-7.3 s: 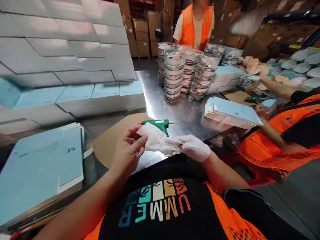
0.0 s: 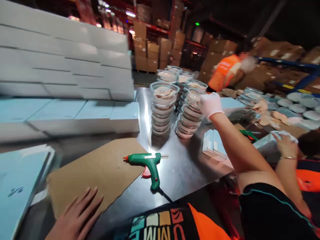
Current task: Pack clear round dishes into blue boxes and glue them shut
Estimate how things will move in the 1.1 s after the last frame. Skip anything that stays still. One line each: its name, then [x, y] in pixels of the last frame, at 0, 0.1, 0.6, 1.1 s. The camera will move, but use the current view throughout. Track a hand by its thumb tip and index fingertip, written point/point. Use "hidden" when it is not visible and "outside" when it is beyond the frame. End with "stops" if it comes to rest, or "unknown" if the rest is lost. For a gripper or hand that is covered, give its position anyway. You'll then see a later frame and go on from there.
green hot glue gun: [149, 162] [149, 162] [143, 156] [143, 157]
brown cardboard sheet: [95, 177] [104, 170] [111, 161] [108, 161]
clear round dish: [196, 97] [189, 98] [190, 101] [190, 101]
stack of clear round dishes: [190, 118] [184, 118] [179, 119] [179, 119]
left hand: [93, 213]/[103, 195] [98, 206]/[106, 192] [95, 196]/[106, 184] [89, 195]/[106, 184]
right hand: [198, 102]/[200, 104] [189, 102]/[191, 104] [145, 170]/[152, 156] [148, 169]/[153, 149]

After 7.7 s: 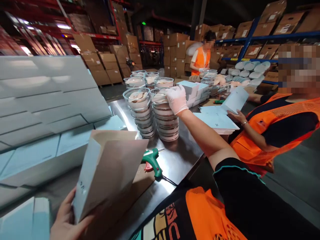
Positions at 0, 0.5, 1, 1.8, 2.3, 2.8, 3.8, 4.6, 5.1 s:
green hot glue gun: [151, 159] [151, 159] [151, 159] [149, 150] [148, 146] [132, 178] [150, 153] stops
light blue box: hidden [115, 171] [121, 179] [82, 205] [56, 222] [44, 229] [71, 210] hidden hidden
clear round dish: [163, 97] [157, 112] hidden hidden hidden hidden hidden hidden hidden
right hand: [167, 95]/[165, 97] [165, 98]/[169, 103] [139, 172]/[133, 143] [137, 162]/[136, 157] [150, 160]/[150, 149] [128, 191]/[134, 187] [119, 166]/[119, 157] [119, 189]/[110, 192] [126, 191]/[117, 168]

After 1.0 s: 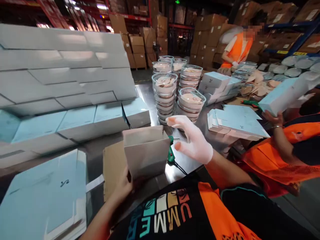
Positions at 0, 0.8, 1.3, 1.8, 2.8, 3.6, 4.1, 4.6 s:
green hot glue gun: [170, 151] [167, 138] [166, 133] [152, 157] [167, 140] stops
light blue box: [146, 155] [127, 165] [105, 171] [107, 173] [117, 166] [15, 196] [43, 192] [93, 145]
left hand: [143, 176]/[136, 165] [134, 176]/[128, 164] [113, 163]/[111, 156] [133, 162]/[126, 155] [121, 165]/[117, 156] [121, 171]/[122, 165] [123, 179]/[116, 162] [105, 157]/[109, 151]
right hand: [166, 153]/[162, 125] [158, 144]/[157, 140] [167, 146]/[168, 136] [149, 167]/[154, 166] [143, 144]/[143, 136] [142, 163]/[134, 163] [145, 166]/[140, 145] [142, 156]/[143, 137]

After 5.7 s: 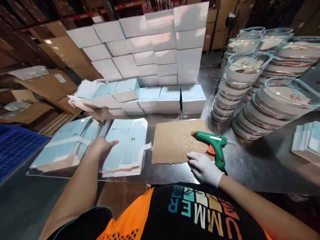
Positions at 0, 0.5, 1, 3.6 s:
light blue box: [125, 143] [172, 154] [184, 142] [190, 153]
right hand: [191, 168]/[187, 168] [207, 150]/[193, 127] [220, 178]/[204, 125] [221, 133]/[217, 129]

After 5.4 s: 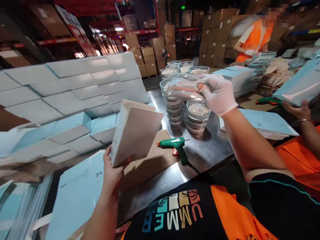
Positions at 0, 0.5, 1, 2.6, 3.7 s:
green hot glue gun: [175, 145] [175, 145] [175, 145] [168, 141] [171, 142]
light blue box: hidden [152, 151] [139, 160] [140, 153] [141, 160]
clear round dish: [184, 88] [152, 146] hidden hidden hidden
right hand: [199, 85]/[199, 90] [167, 134]/[165, 122] [146, 152]/[146, 142] [164, 150]/[166, 151] [150, 162]/[152, 145]

